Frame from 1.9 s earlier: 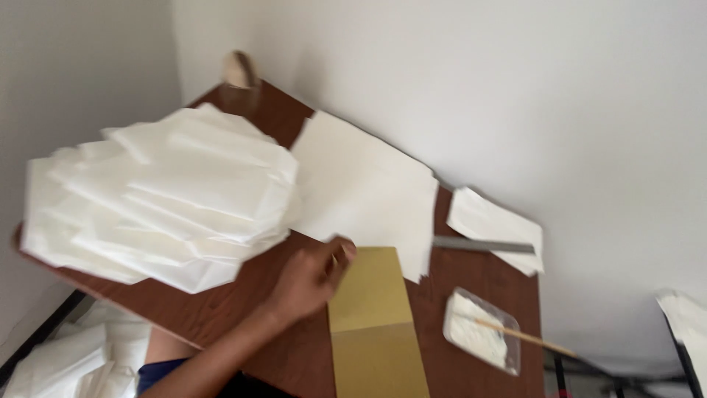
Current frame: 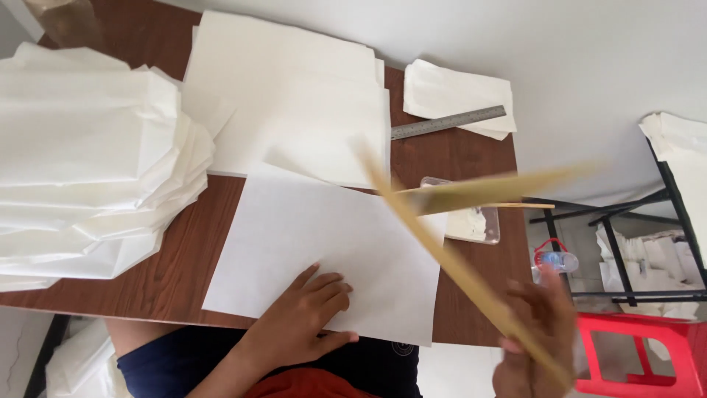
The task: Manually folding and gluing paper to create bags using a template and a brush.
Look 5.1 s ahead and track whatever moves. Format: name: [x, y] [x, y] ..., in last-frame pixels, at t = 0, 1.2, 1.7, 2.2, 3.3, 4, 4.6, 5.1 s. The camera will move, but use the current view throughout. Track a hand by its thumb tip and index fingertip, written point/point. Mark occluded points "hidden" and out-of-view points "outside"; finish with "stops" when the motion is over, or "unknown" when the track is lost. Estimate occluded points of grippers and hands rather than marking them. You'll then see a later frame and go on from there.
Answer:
tan cardboard template: [464, 238] [327, 212] [320, 214] [322, 205] [323, 204] [321, 201] [325, 186] [325, 186]
white paper sheet: [329, 256] [301, 242] [295, 248] [298, 248] [298, 253] [299, 254] [332, 261] [336, 257]
left hand: [359, 339]/[344, 311] [259, 271]/[255, 235] [248, 271]/[245, 237] [247, 270]/[244, 236] [217, 291]/[220, 281] [204, 321]/[195, 325] [335, 320]/[327, 328] [330, 317]/[328, 324]
right hand: [514, 339]/[543, 286] [344, 309]/[340, 274] [328, 311]/[334, 271] [333, 297]/[333, 271] [333, 294]/[335, 268] [334, 296]/[336, 268] [354, 289]/[344, 263] [356, 289]/[342, 267]

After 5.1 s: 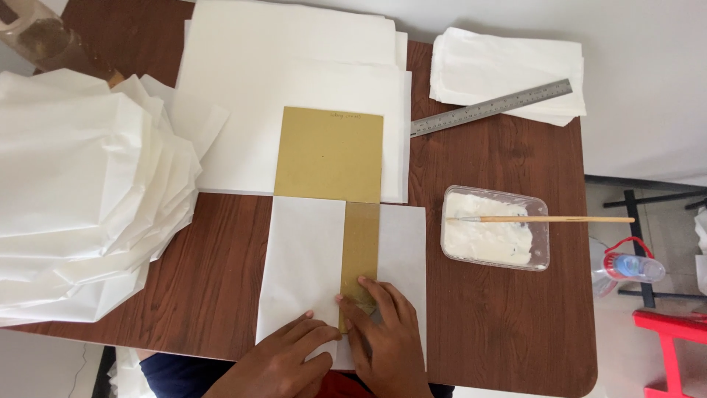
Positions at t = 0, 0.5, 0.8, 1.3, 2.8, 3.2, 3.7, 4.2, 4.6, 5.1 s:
white paper sheet: [335, 282] [335, 282] [334, 283] [331, 286] [327, 287] [318, 286] [316, 283] [310, 284] [311, 286] [317, 279]
left hand: [322, 357]/[318, 366] [314, 292]/[308, 279] [318, 311]/[329, 242] [301, 269]/[325, 247] [314, 258]/[322, 248] [314, 260]/[341, 226] [312, 257]/[334, 232] [331, 254]/[323, 233] [329, 254]/[332, 229] [329, 242]/[330, 224]
right hand: [355, 322]/[338, 298] [357, 322]/[336, 297] [355, 319]/[338, 293] [349, 321]/[343, 295] [373, 344]/[401, 311] [350, 342]/[336, 322] [344, 357]/[323, 330] [326, 369]/[325, 353] [349, 273]/[361, 238] [347, 267]/[357, 230]

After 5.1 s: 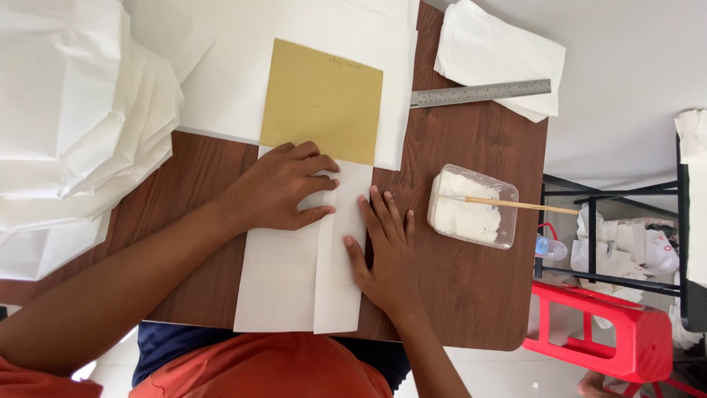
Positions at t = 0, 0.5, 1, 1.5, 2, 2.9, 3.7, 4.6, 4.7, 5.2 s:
white paper sheet: [305, 245] [304, 248] [302, 248] [300, 251] [301, 248] [303, 249] [298, 249] [319, 252] stops
left hand: [330, 209]/[331, 191] [322, 195]/[323, 194] [327, 197]/[323, 189] [318, 211]/[321, 182] [301, 174]/[316, 187] [299, 173]/[324, 183] [300, 193]/[338, 161] [310, 216]/[336, 172] [310, 216]/[332, 177] [310, 229]/[325, 188]
right hand: [347, 237]/[359, 200] [352, 231]/[352, 187] [297, 360]/[309, 292] [325, 365]/[313, 333] [290, 279]/[304, 212] [232, 379]/[218, 290] [329, 332]/[338, 315] [419, 311]/[413, 303] [471, 292]/[466, 282] [573, 218]/[546, 204]

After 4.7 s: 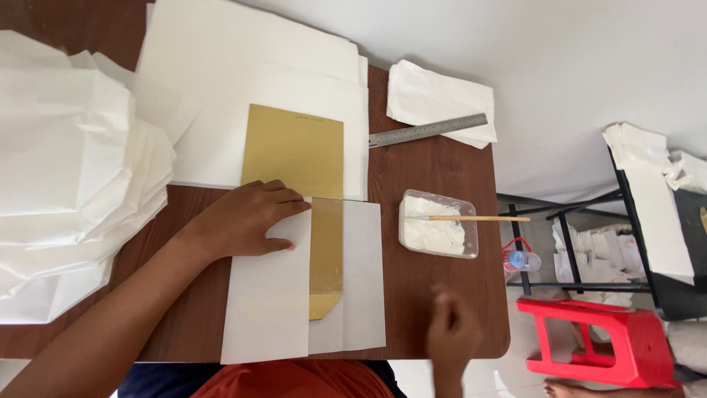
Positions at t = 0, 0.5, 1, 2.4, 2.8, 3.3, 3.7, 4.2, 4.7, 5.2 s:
wooden-handled glue brush: [467, 218] [467, 218] [514, 240] [508, 243] [498, 241] [471, 224] [412, 222] [407, 255] [402, 233] [406, 257]
left hand: [291, 245]/[307, 208] [292, 257]/[302, 219] [305, 268]/[318, 208] [305, 267]/[313, 214] [291, 264]/[296, 226] [283, 257]/[292, 219] [282, 270]/[294, 219] stops
right hand: [443, 297]/[438, 289] [522, 222]/[499, 214] [531, 234]/[513, 235] [530, 241]/[510, 243] [526, 240]/[503, 239] [517, 220]/[497, 223] [445, 216]/[422, 221] [416, 252]/[403, 253] [416, 228]/[401, 234] [415, 261]/[402, 254]

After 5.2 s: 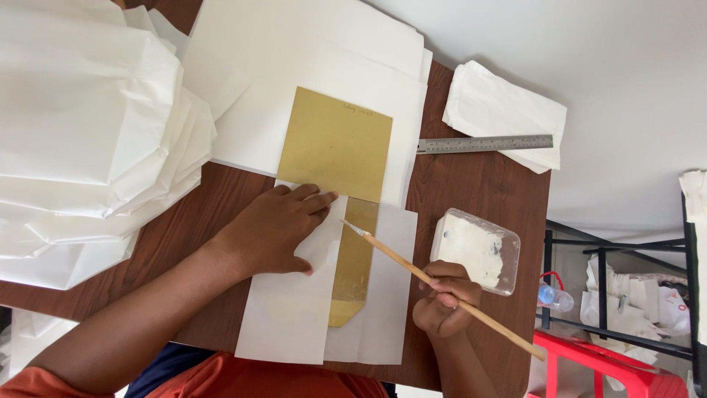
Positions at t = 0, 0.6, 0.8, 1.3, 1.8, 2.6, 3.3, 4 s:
wooden-handled glue brush: [441, 287] [445, 286] [438, 288] [443, 264] [429, 289] [438, 276] [434, 286] [455, 302]
right hand: [451, 297]/[437, 284] [454, 292]/[437, 282] [445, 291]/[426, 285] [451, 265]/[434, 259] [431, 290]/[417, 279] [441, 281]/[430, 267] [437, 289]/[421, 278] [461, 305]/[437, 297]

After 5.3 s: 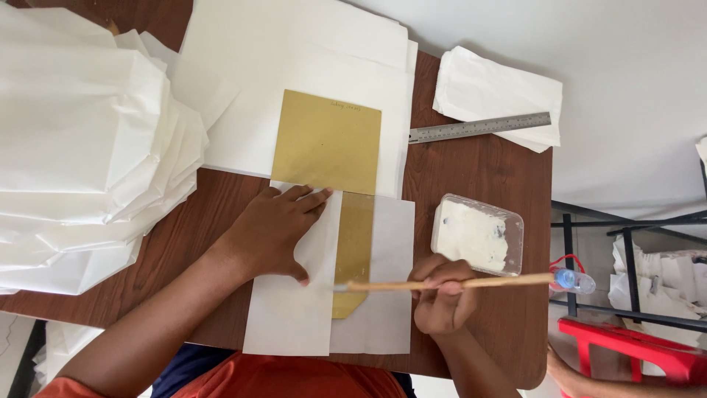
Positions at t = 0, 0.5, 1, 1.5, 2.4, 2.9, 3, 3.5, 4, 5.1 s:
wooden-handled glue brush: [445, 284] [421, 282] [567, 264] [631, 298] [550, 303] [553, 308] [547, 309] [445, 347] [435, 362] [430, 362]
left hand: [305, 284]/[325, 206] [307, 285]/[323, 211] [301, 279]/[318, 204] [306, 284]/[312, 239] [299, 296]/[303, 264] [299, 296]/[302, 263] [299, 295]/[302, 262] [294, 296]/[296, 265] stops
right hand: [450, 285]/[426, 283] [436, 277]/[409, 279] [608, 269]/[568, 264] [651, 304]/[608, 287] [569, 308]/[544, 296] [581, 322]/[555, 307] [576, 327]/[554, 311] [473, 368]/[455, 350] [447, 369]/[426, 356] [429, 362]/[414, 354]

